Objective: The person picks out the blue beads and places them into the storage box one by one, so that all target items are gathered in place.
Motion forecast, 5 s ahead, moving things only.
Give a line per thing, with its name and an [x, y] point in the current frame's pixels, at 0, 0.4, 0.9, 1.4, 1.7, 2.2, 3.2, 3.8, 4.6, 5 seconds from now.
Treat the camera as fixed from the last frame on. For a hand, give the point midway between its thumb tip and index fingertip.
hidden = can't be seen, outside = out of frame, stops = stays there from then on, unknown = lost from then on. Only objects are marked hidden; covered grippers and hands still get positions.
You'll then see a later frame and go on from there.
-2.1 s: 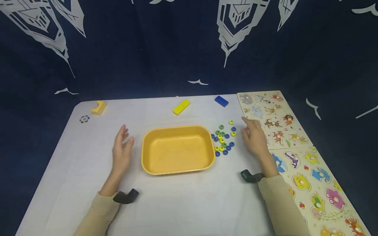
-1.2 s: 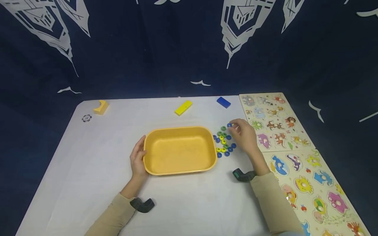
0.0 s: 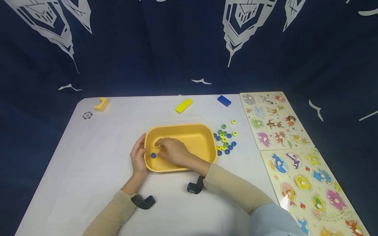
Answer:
blue bead: [234, 144] [234, 144] [234, 143] [234, 142] [214, 132] [159, 145] [154, 150] stops
blue bead: [230, 147] [230, 147] [230, 147] [230, 147] [230, 147] [230, 147] [230, 147] [231, 147] [164, 145] [161, 151]
right hand: [161, 150] [220, 131] [238, 139] [238, 140] [218, 132] [163, 145] [232, 137] [235, 147] [169, 146] [166, 150]

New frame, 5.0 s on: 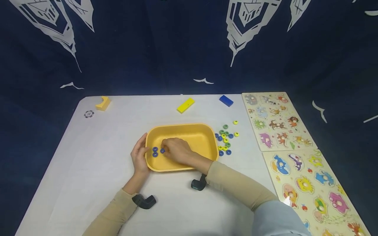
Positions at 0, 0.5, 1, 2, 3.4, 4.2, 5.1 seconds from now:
blue bead: [229, 152] [229, 152] [229, 152] [185, 136] [166, 146] stops
blue bead: [221, 153] [221, 153] [221, 153] hidden [221, 153] [220, 140] [168, 151]
right hand: [167, 150] [202, 139] [234, 149] [190, 137] [228, 151] [224, 142] [174, 150]

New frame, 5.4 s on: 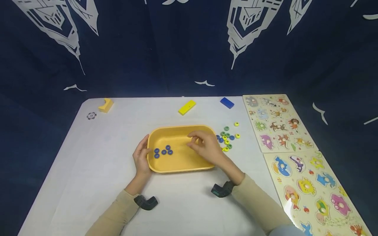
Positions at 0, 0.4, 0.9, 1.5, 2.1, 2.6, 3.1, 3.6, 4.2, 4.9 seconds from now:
blue bead: hidden hidden hidden [205, 133] [172, 146] stops
blue bead: [218, 137] [218, 137] [218, 137] [218, 137] [218, 137] [218, 137] [218, 137] [218, 134] [182, 143] [173, 151]
right hand: [192, 140] [225, 140] [221, 146] [208, 134] [178, 146] [207, 126] [223, 134] [222, 134] [187, 144] [182, 143]

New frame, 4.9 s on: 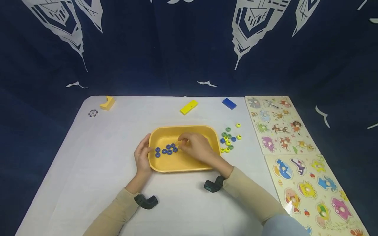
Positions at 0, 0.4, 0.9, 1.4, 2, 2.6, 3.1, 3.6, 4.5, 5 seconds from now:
blue bead: [223, 140] [222, 140] [222, 141] [222, 131] [182, 141] [176, 145] stops
blue bead: [233, 139] [233, 139] [233, 139] [233, 139] [233, 139] [233, 139] [234, 139] [234, 139] [185, 145] [177, 149]
right hand: [184, 143] [221, 132] [226, 141] [224, 132] [186, 141] [189, 139] [236, 133] [238, 139] [190, 145] [182, 149]

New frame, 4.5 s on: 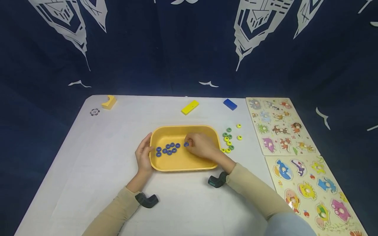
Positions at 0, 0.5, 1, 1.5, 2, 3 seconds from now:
blue bead: [186, 144] [178, 148] stops
right hand: [191, 145] [183, 149] [209, 134] [239, 133] [240, 135] [221, 127]

